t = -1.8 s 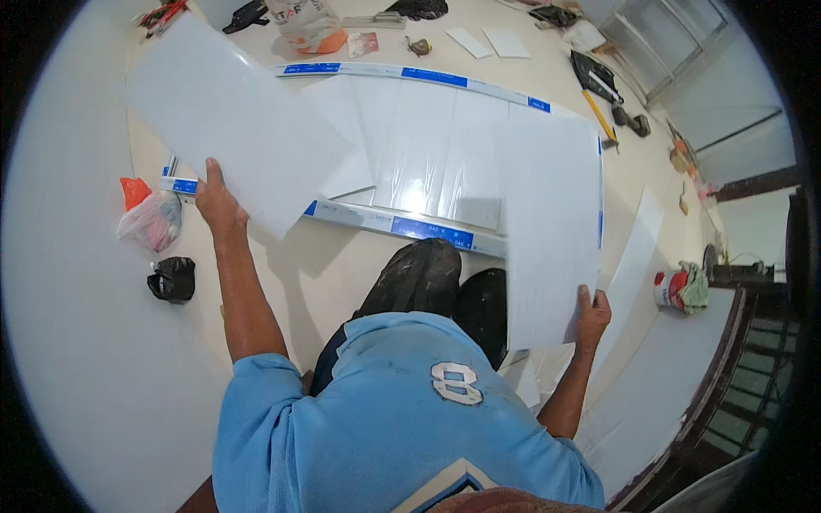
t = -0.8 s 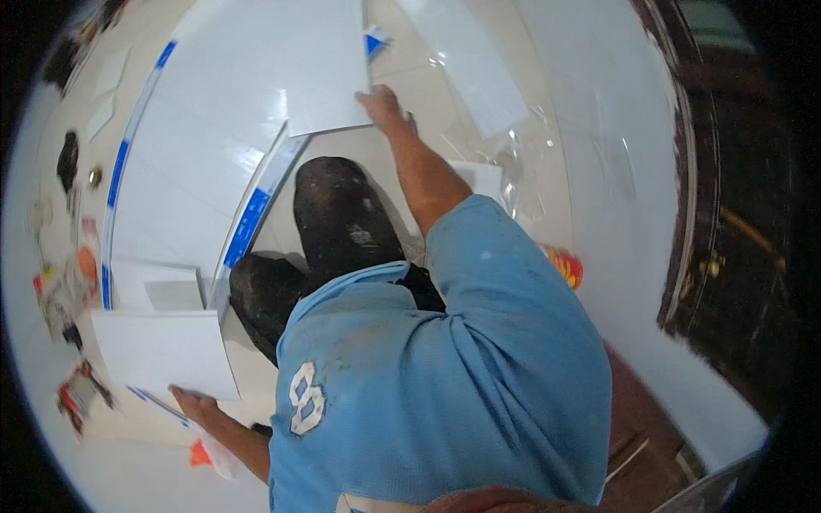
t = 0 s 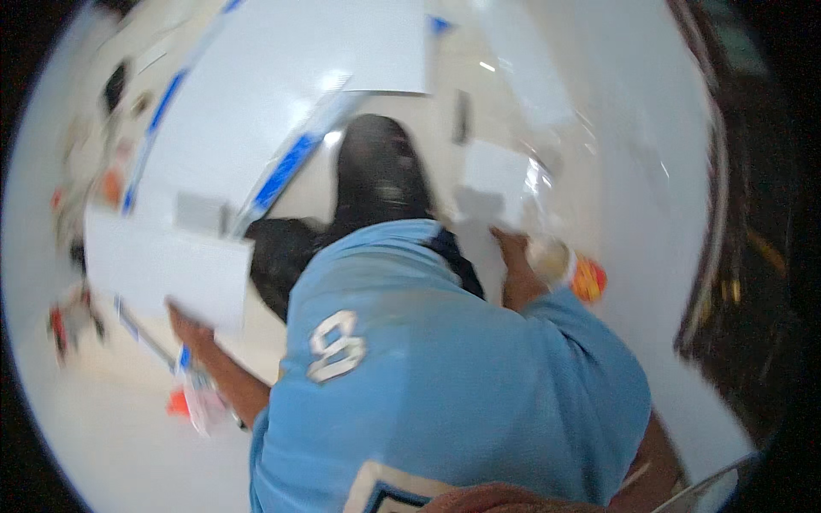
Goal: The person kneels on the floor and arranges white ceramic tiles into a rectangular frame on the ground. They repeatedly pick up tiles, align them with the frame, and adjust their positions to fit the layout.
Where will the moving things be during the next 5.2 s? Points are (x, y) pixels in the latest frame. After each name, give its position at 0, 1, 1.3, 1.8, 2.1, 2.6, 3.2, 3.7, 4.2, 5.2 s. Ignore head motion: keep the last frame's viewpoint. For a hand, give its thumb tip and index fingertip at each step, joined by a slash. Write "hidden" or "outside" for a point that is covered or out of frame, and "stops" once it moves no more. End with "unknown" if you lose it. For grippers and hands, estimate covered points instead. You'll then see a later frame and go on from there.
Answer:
white rectangular panel: (167, 269) (153, 238) (147, 245) (146, 244) (146, 249) (147, 250) (175, 257) (181, 248) (173, 265) (182, 266)
white rectangular panel: (490, 205) (174, 115) (157, 144) (159, 151) (161, 153) (165, 157) (213, 157) (190, 181) (170, 202) (197, 198)
left hand: (170, 306)/(176, 292) (167, 281)/(173, 269) (163, 294)/(168, 279) (163, 292)/(169, 280) (163, 296)/(168, 283) (161, 295)/(168, 285) (159, 287)/(171, 280) (190, 292)/(196, 288) (206, 311)/(207, 298) (159, 284)/(169, 278)
right hand: (491, 231)/(523, 235) (219, 57)/(232, 34) (184, 90)/(189, 78) (187, 98)/(193, 89) (189, 100)/(195, 91) (186, 103)/(195, 92) (198, 97)/(217, 73) (234, 113)/(257, 79) (233, 142)/(233, 122) (231, 159)/(238, 129)

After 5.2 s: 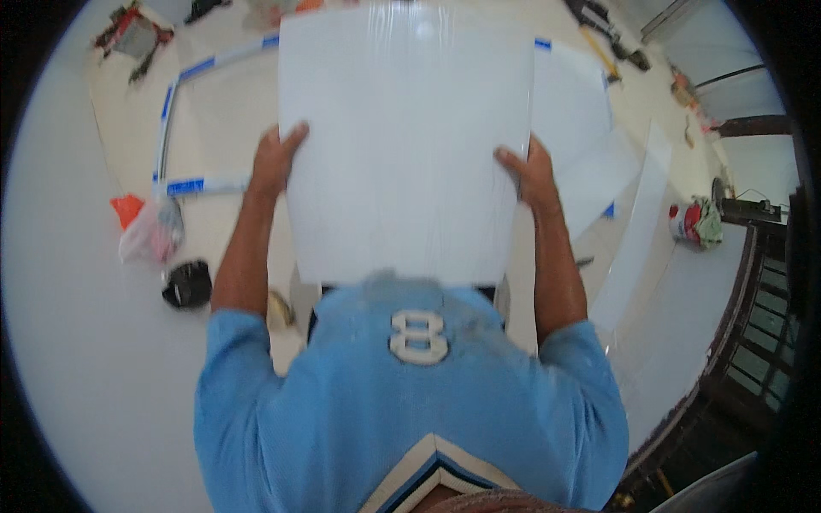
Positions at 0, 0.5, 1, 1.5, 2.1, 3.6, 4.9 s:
white rectangular panel: (346, 144) (318, 183) (228, 158) (211, 133) (215, 129) (223, 125) (245, 139)
white rectangular panel: (467, 144) (421, 170) (293, 134) (264, 117) (266, 116) (274, 114) (290, 109)
left hand: (307, 125)/(307, 130) (281, 142)/(278, 151) (201, 175)/(210, 175) (191, 195)/(193, 198) (191, 185)/(192, 187) (200, 186)/(200, 187) (212, 175)/(213, 175)
right hand: (496, 153)/(503, 136) (450, 163)/(454, 154) (320, 122)/(327, 125) (277, 108)/(282, 112) (281, 110)/(285, 113) (292, 107)/(298, 111) (319, 110)/(321, 111)

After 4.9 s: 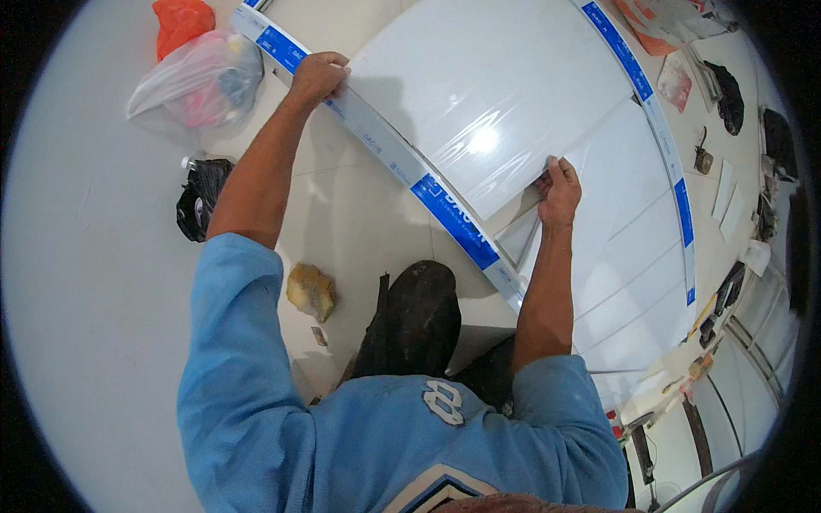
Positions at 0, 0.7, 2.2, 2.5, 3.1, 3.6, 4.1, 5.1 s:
white rectangular panel: (436, 71) (449, 60) (443, 37) (435, 35) (469, 50) (474, 52) (470, 49) (461, 75)
white rectangular panel: (526, 115) (534, 122) (508, 111) (504, 106) (535, 133) (540, 130) (536, 129) (534, 136)
white rectangular panel: (584, 186) (577, 191) (596, 200) (597, 216) (606, 232) stops
left hand: (349, 71)/(350, 70) (354, 84)/(343, 81) (359, 29)/(351, 37) (354, 25)/(346, 34) (383, 48)/(378, 55) (390, 48)/(383, 55) (388, 44)/(381, 50) (376, 62)/(376, 47)
right hand: (549, 161)/(550, 164) (546, 174)/(549, 170) (612, 205)/(607, 215) (627, 226)/(625, 230) (524, 175)/(525, 177) (530, 174)/(532, 178) (530, 175)/(530, 178) (535, 165)/(541, 179)

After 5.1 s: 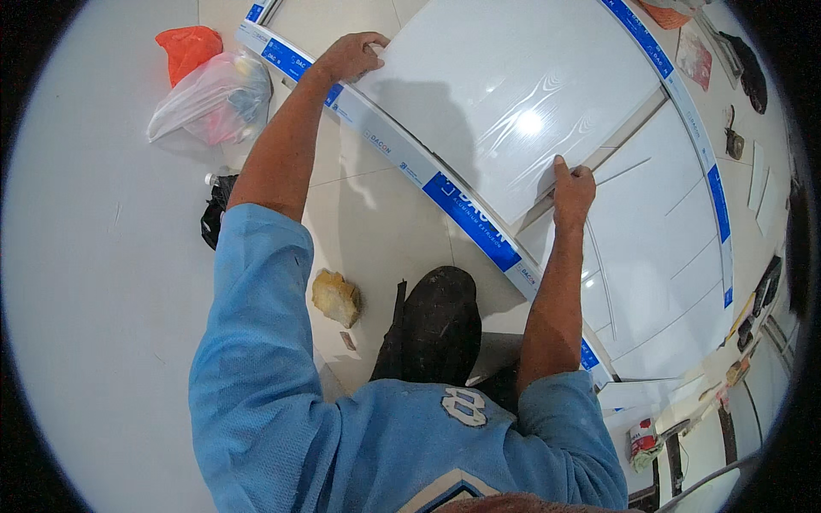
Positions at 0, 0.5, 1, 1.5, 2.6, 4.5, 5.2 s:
white rectangular panel: (468, 71) (433, 34) (402, 5) outside outside outside outside
white rectangular panel: (552, 128) (526, 86) (490, 47) (418, 11) (425, 5) (418, 5) (418, 5)
white rectangular panel: (631, 237) (631, 237) (631, 237) (631, 237) (631, 237) (628, 251) (641, 177)
left hand: (381, 66)/(380, 52) (354, 54)/(351, 42) (323, 43)/(321, 26) (352, 87)/(299, 87) (371, 95)/(310, 94) (564, 187)/(556, 172) (573, 154)/(576, 151)
right hand: (557, 159)/(566, 174) (530, 137)/(543, 151) (495, 96)/(507, 112) (442, 61)/(450, 70) (457, 26)/(459, 27) (633, 263)/(658, 254) (663, 163)/(661, 178)

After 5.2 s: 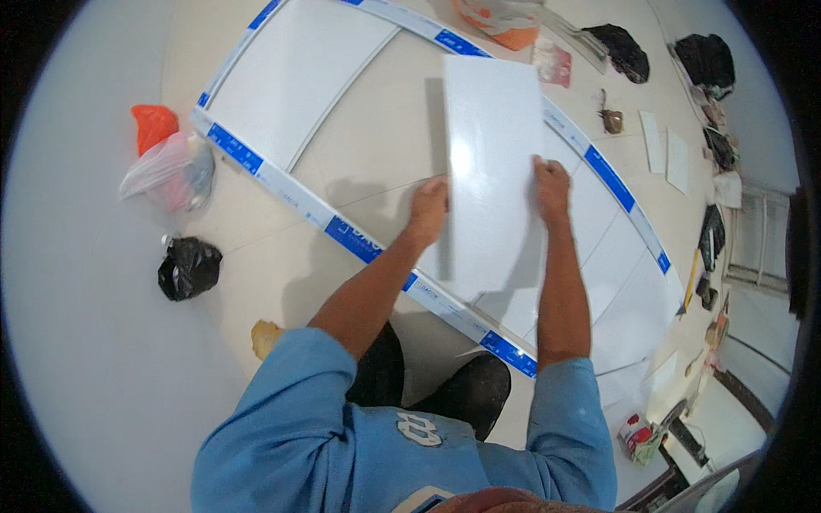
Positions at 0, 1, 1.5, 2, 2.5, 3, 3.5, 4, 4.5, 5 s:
white rectangular panel: (495, 173) (409, 147) (384, 135) (373, 126) (368, 120) (364, 129) (364, 129) (374, 121) (373, 116) (382, 116)
left hand: (447, 180)/(452, 179) (366, 131)/(367, 133) (326, 125)/(328, 118) (291, 186)/(261, 184) (318, 183)/(270, 177) (320, 183)/(271, 178) (317, 183)/(267, 181) (345, 197)/(288, 176) (366, 218)/(324, 175) (365, 220)/(329, 178)
right hand: (535, 163)/(540, 177) (454, 151)/(451, 155) (445, 135)/(443, 138) (432, 122)/(432, 129) (421, 127)/(428, 137) (465, 102)/(478, 103) (517, 73)/(534, 81) (483, 102)/(525, 84) (481, 102)/(524, 85) (466, 91)/(512, 78)

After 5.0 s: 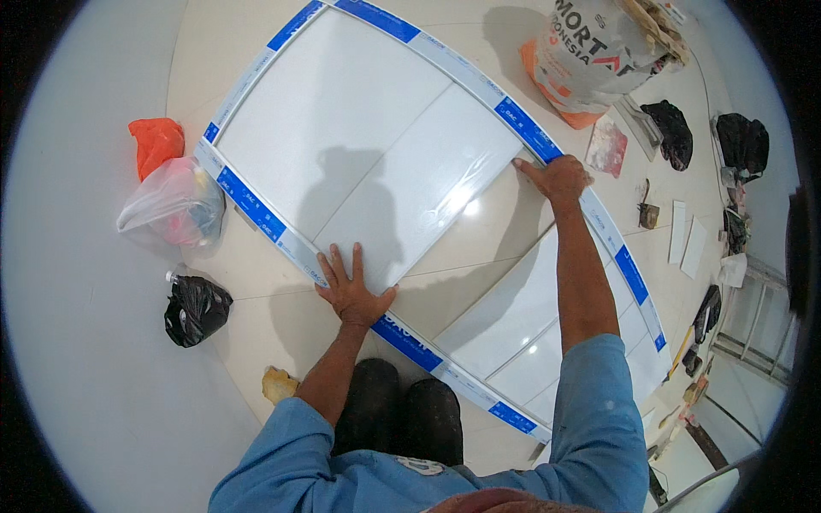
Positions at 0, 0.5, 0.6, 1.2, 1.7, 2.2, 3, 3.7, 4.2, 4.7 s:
white rectangular panel: (423, 183) (425, 182) (424, 182) (420, 189) (411, 202) (423, 199) (408, 196) (417, 201) stops
white rectangular panel: (511, 308) (511, 308) (511, 308) (511, 308) (511, 308) (511, 308) (511, 308) (511, 308) (528, 298) (523, 293)
left hand: (390, 292)/(357, 246) (389, 292)/(356, 249) (390, 291)/(357, 249) (389, 293)/(357, 253) (393, 290)/(360, 253) (393, 291)/(360, 253) (399, 297)/(361, 255) (406, 295)/(368, 256) (398, 284)/(357, 244) (450, 309)/(447, 282)
right hand: (516, 166)/(564, 156) (512, 163)/(543, 124) (512, 165)/(543, 124) (511, 168)/(545, 123) (517, 162)/(546, 121) (515, 164)/(549, 126) (418, 128)/(439, 87) (383, 111)/(420, 96) (518, 321)/(549, 335) (507, 315)/(531, 331)

